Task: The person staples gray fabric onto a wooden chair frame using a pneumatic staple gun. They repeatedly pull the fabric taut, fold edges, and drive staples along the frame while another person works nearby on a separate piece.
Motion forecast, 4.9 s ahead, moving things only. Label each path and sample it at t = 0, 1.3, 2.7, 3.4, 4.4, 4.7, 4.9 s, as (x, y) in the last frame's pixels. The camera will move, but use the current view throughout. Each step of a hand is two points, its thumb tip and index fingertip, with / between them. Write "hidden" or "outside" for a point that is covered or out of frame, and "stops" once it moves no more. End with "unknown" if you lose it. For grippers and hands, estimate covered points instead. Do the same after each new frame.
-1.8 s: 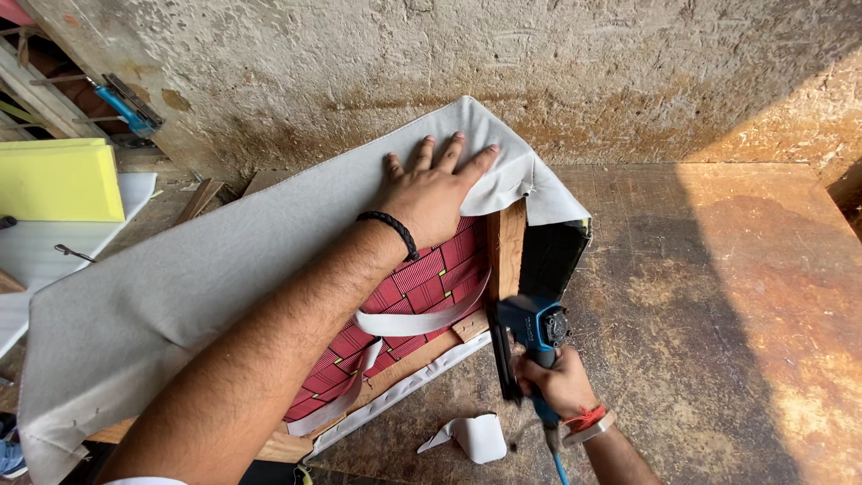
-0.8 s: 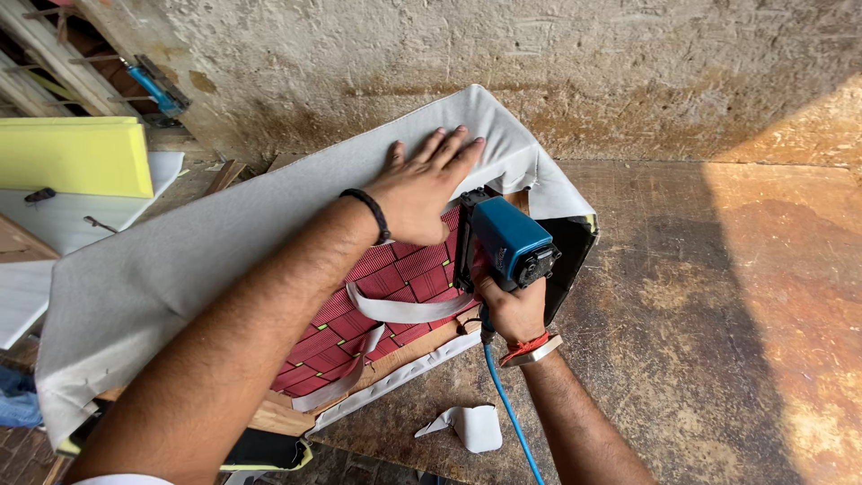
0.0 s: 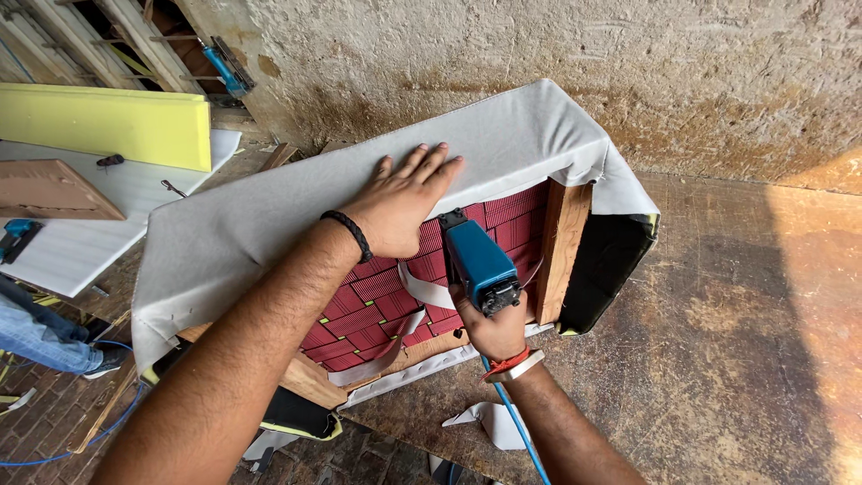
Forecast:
blue pneumatic staple gun: (477, 267) (505, 309) (385, 146) stops
left hand: (409, 224)/(455, 157) (423, 160)/(440, 157) (292, 283)/(291, 262) (317, 266)/(308, 240) (294, 192)/(305, 170) (331, 268)/(348, 208) (332, 261)/(355, 205)
right hand: (456, 290)/(462, 274) (528, 310)/(500, 301) (383, 235)/(356, 189) (329, 262)/(324, 234) (344, 292)/(343, 285) (349, 283)/(346, 281) (337, 269)/(340, 270)

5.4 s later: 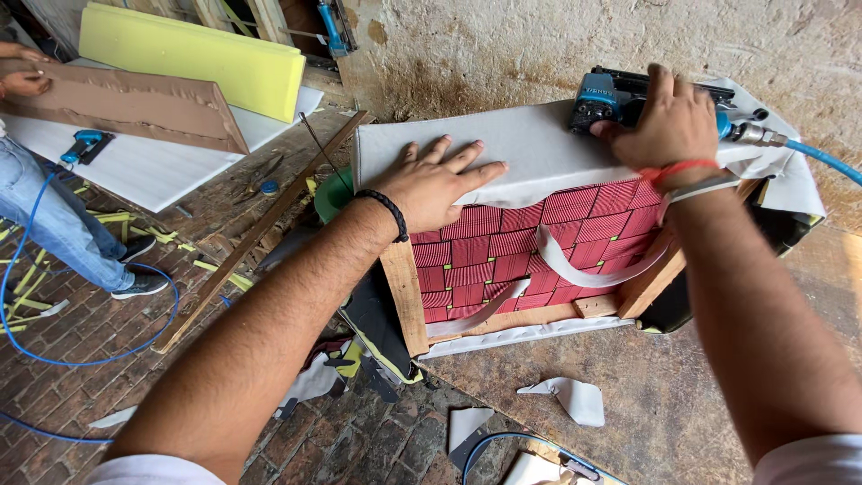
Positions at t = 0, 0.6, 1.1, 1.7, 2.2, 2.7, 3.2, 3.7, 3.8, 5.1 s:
blue pneumatic staple gun: (646, 108) (591, 270) (480, 283) (450, 305) (452, 308) (503, 325) (541, 290) (527, 285) (523, 287) (644, 393)
wooden chair frame with gray fabric and red webbing: (552, 222) (552, 222) (552, 222) (552, 222) (552, 222) (552, 222) (552, 222) (552, 222) (552, 222) (540, 242)
left hand: (455, 210)/(502, 164) (459, 210)/(501, 159) (457, 205)/(503, 160) (418, 231)/(447, 169) (401, 242)/(445, 164) (464, 229)/(471, 160) (507, 208)/(558, 160) (512, 186)/(544, 156) (502, 168)/(531, 149) (542, 228)/(542, 182)
right hand: (593, 133)/(648, 75) (582, 267)/(578, 259) (506, 268)/(497, 286) (478, 292)/(453, 284) (467, 280)/(443, 284) (522, 307)/(494, 299) (555, 283)/(536, 288) (534, 270)/(522, 284) (530, 275)/(505, 268) (635, 375)/(627, 378)

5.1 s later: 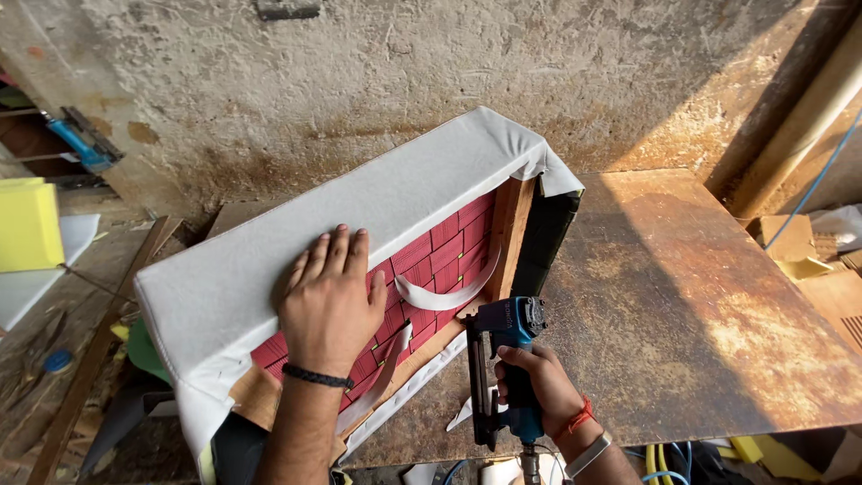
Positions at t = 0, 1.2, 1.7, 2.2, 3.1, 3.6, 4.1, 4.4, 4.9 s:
blue pneumatic staple gun: (509, 364) (558, 365) stops
yellow foam scrap: hidden hidden hidden hidden hidden (531, 229) (527, 232) (529, 228) (485, 298)
left hand: (375, 269)/(356, 230) (352, 256)/(339, 214) (332, 249)/(344, 221) (499, 279)/(501, 266) (514, 226)/(515, 223) (521, 210)/(522, 210) (514, 208)/(511, 208) (522, 216)/(516, 219) (477, 288)/(479, 278)
right hand: (504, 349)/(501, 353) (541, 366)/(532, 339) (528, 195)/(525, 173) (564, 230)/(568, 225) (536, 211)/(536, 212) (544, 195)/(539, 202) (530, 213)/(543, 203) (523, 195)/(533, 198) (516, 185)/(525, 189)

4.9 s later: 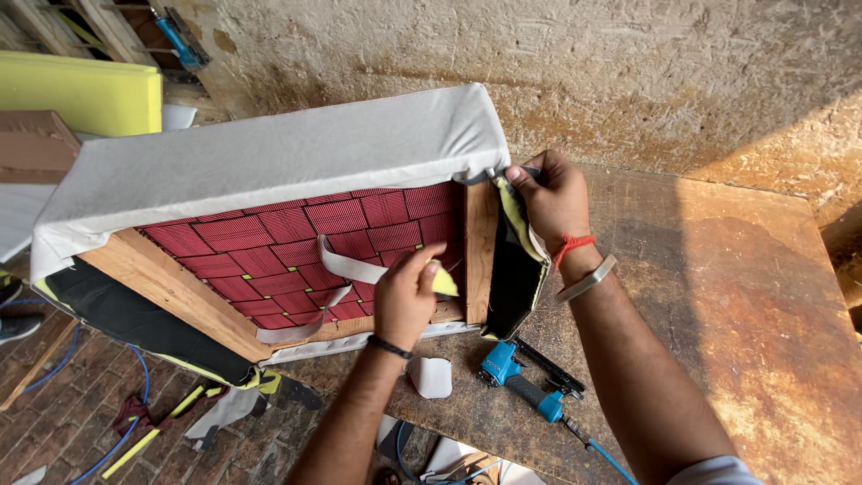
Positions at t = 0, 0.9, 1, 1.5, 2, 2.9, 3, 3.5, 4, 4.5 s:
yellow foam scrap: hidden hidden hidden hidden hidden hidden (163, 292) (148, 278) (201, 337) hidden
left hand: (437, 268)/(443, 259) (101, 269)/(73, 254) (103, 267)/(86, 257) (104, 285)/(89, 272) (117, 249)/(117, 251) (112, 283)/(104, 270) (121, 268)/(115, 262) (149, 235)/(146, 246) (142, 213)/(146, 222) (142, 242)/(146, 248)
right hand: (510, 168)/(522, 176) (204, 323)/(194, 312) (177, 309)/(169, 293) (163, 273)/(159, 270) (116, 273)/(138, 282) (168, 268)/(176, 290) (164, 259)/(180, 284) (141, 252)/(162, 280) (196, 324)/(195, 326) (270, 353)/(294, 341)

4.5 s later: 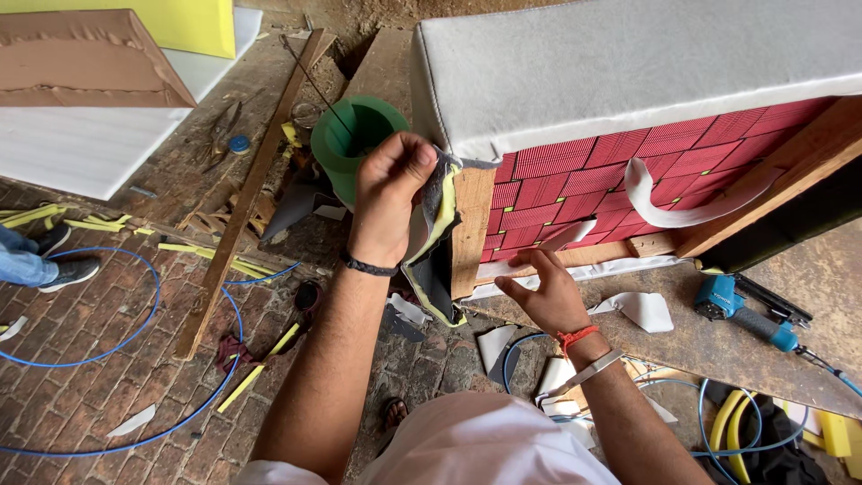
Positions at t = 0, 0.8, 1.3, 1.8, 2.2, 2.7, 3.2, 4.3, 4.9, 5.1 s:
wooden chair frame with gray fabric and red webbing: (633, 155) (612, 46) (602, 112) (605, 115) (598, 121) (598, 121) (598, 121) (598, 121) (649, 144) (715, 139)
yellow foam scrap with black backing: hidden hidden hidden hidden hidden (466, 99) (482, 82) (510, 151) (578, 278) (595, 277)
left hand: (430, 151)/(432, 159) (433, 190)/(385, 133) (472, 116)/(431, 38) (467, 147)/(446, 137) (452, 80)/(440, 89) (421, 45)/(413, 48) (447, 54)/(442, 68) (451, 59)/(445, 68) (465, 75)/(449, 54) (648, 111)/(633, 40)
right hand: (500, 279)/(514, 267) outside (758, 1)/(697, 6) (532, 171)/(538, 154) (441, 138)/(470, 147) (459, 132)/(471, 140) (446, 105)/(472, 132) (493, 120)/(492, 143) (563, 286)/(573, 275) (598, 297)/(601, 282)

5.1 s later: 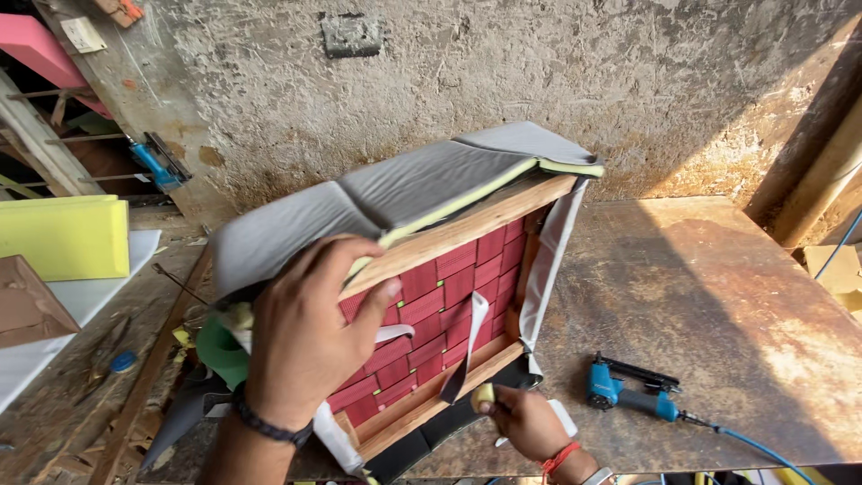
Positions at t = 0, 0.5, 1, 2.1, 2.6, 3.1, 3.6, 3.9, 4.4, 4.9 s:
blue pneumatic staple gun: (633, 389) (633, 389) (633, 389) (633, 389) (633, 389) (615, 373) (585, 374) (552, 270) (527, 241) (579, 375)
wooden chair frame with gray fabric and red webbing: (418, 296) (424, 292) (425, 270) (403, 282) stops
yellow foam scrap with black backing: (483, 396) (487, 423) stops
left hand: (390, 283)/(366, 246) (473, 202)/(475, 171) (471, 235)/(456, 221) (500, 211)/(516, 174) (466, 255)/(452, 168) (432, 223)/(425, 152) (436, 226)/(433, 154) (445, 236)/(444, 162) (434, 216)/(442, 165) (475, 243)/(471, 166)
right hand: (482, 415)/(483, 400) (540, 229)/(488, 243) (498, 187)/(491, 186) (500, 241)/(497, 215) (474, 242)/(453, 260) (539, 384)/(546, 373) (568, 390)/(573, 372) (527, 304)/(527, 289) (510, 277)/(510, 264) (564, 400)/(557, 375)

